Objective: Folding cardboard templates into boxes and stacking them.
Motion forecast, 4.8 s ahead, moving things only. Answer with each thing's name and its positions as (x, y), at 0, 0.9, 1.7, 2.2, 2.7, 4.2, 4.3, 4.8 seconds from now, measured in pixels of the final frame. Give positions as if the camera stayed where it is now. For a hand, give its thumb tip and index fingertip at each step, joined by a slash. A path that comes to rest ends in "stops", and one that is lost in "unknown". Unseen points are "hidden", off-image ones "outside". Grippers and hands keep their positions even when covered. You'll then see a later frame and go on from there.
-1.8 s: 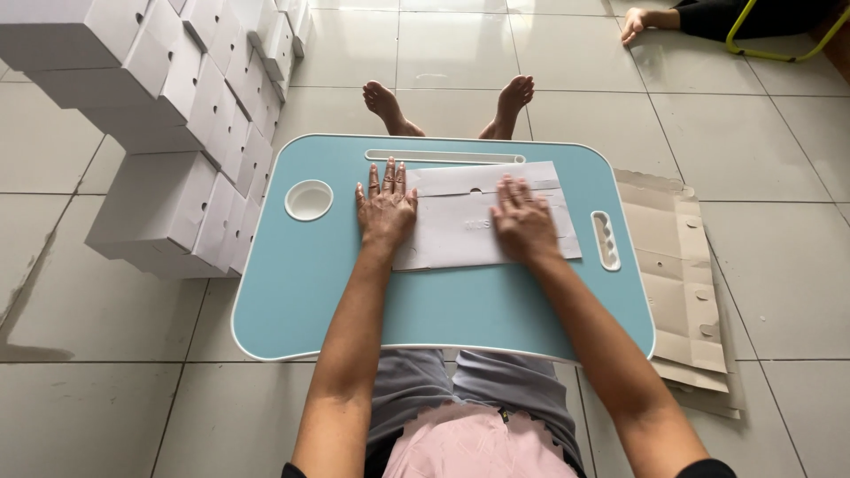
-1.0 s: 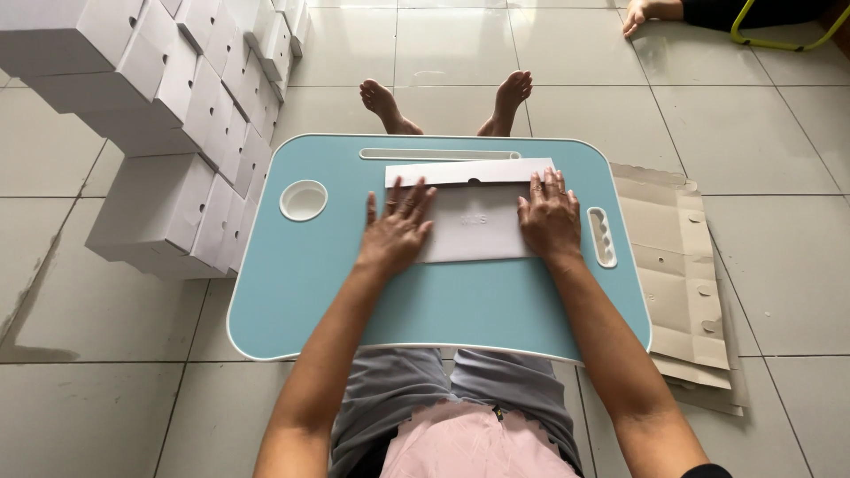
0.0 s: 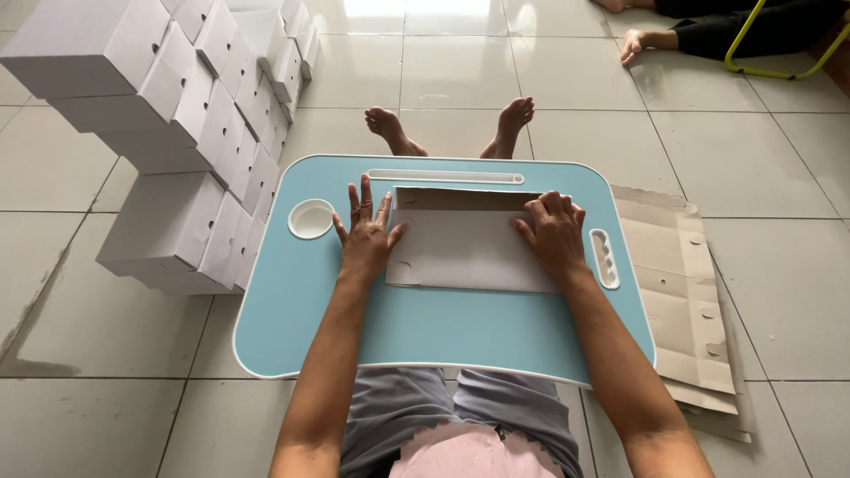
white and brown cardboard box template: (474, 239) (492, 274) (491, 273) (488, 273) (486, 274) (486, 261) stops
left hand: (405, 224)/(387, 194) (426, 382)/(421, 347) (414, 358)/(393, 315) (401, 368)/(396, 358) (409, 368)/(407, 382) (473, 400)/(511, 366) stops
right hand: (510, 220)/(527, 211) (536, 373)/(539, 354) (576, 365)/(592, 328) (593, 373)/(601, 356) (581, 376)/(580, 371) (534, 382)/(529, 354) (571, 352)/(572, 324) (576, 283)/(579, 254)

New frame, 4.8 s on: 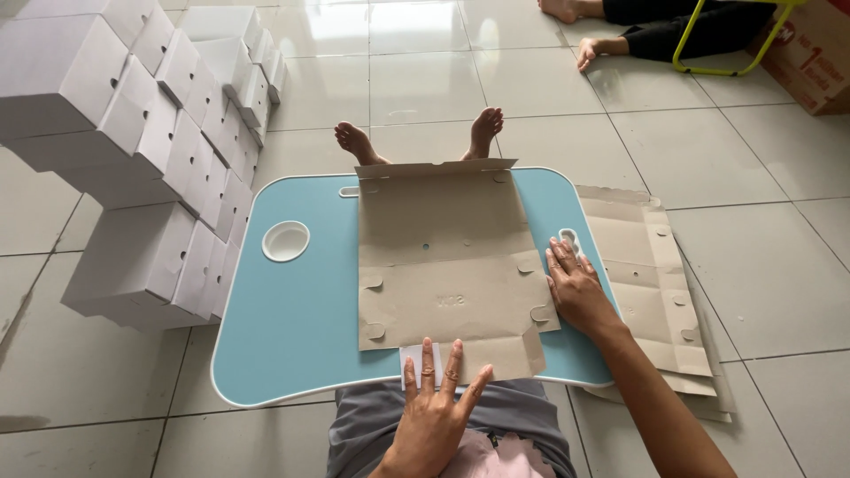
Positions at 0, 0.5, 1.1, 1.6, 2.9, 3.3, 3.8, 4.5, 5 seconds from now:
white and brown cardboard box template: (452, 264) (443, 264) (442, 263) (441, 265) (445, 265) (445, 266) (446, 266) (450, 281) (451, 286)
left hand: (450, 408)/(489, 369) (450, 408)/(489, 367) (414, 369)/(402, 325) (347, 347)/(334, 312) (389, 299)/(378, 280) (393, 278)/(393, 233) (439, 257)/(443, 227) (474, 299)/(477, 271) (474, 302)/(481, 274)
right hand: (548, 280)/(548, 251) (504, 251)/(510, 221) (460, 273)/(474, 239) (460, 275)/(474, 241) (456, 276)/(469, 243) (457, 276)/(469, 242) (459, 273)/(468, 243) (497, 192)/(490, 173) (528, 177)/(526, 161)

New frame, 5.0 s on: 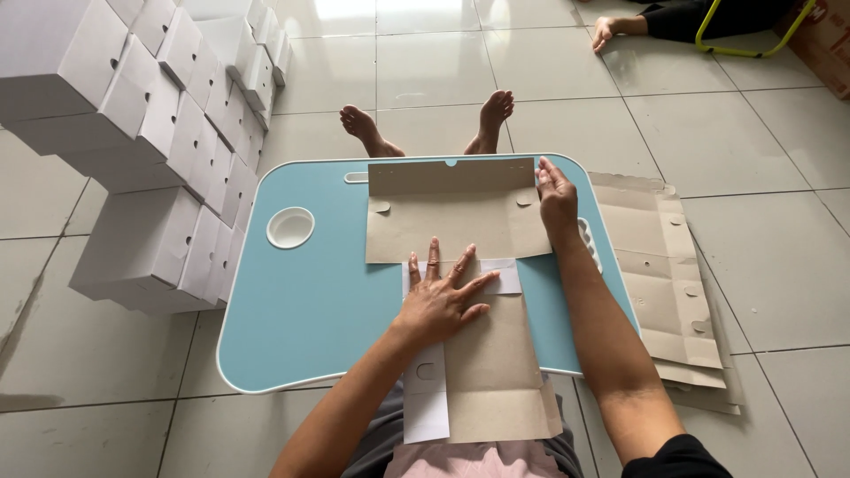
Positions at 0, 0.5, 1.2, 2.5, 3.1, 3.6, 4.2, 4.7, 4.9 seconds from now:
left hand: (488, 304)/(495, 274) (489, 304)/(496, 275) (441, 233)/(436, 207) (378, 176)/(372, 171) (396, 169)/(397, 163) (465, 205)/(441, 180) (466, 209)/(442, 184) (465, 202)/(440, 176) (462, 202)/(444, 177)
right hand: (545, 173)/(544, 157) (550, 180)/(537, 161) (460, 213)/(480, 186) (461, 209)/(479, 186) (461, 208)/(479, 185) (486, 191)/(491, 175) (470, 201)/(486, 189) (464, 200)/(486, 178) (463, 200)/(486, 177)

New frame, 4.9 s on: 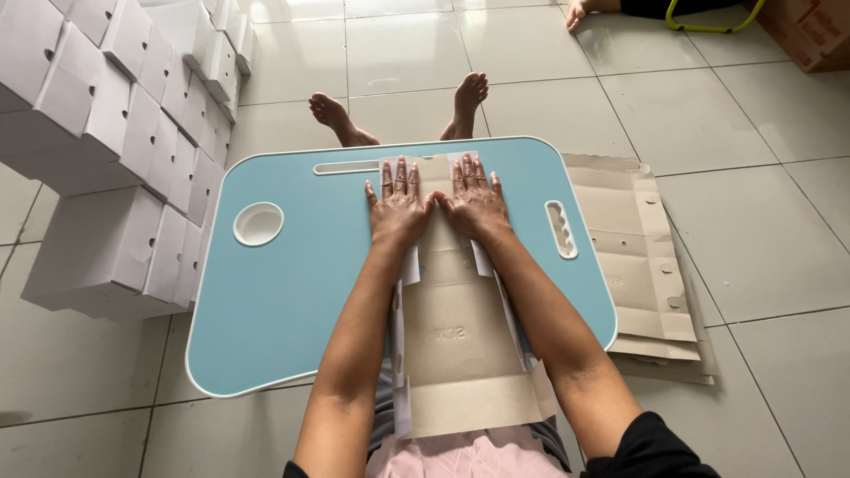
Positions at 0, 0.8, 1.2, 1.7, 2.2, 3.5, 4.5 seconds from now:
white and brown cardboard box template: (448, 271) (435, 261) (430, 253) (444, 268) (438, 266) (429, 289) (425, 283)
left hand: (434, 194)/(414, 168) (419, 250)/(399, 218) (417, 236)/(397, 205) (425, 402)/(397, 333) (439, 414)/(414, 357) (368, 379)/(370, 341) (493, 389)/(495, 371)
right hand: (434, 192)/(458, 167) (485, 197)/(474, 183) (441, 264)/(460, 216) (542, 407)/(528, 326) (475, 420)/(488, 353) (509, 368)/(506, 345) (501, 362)/(491, 341)

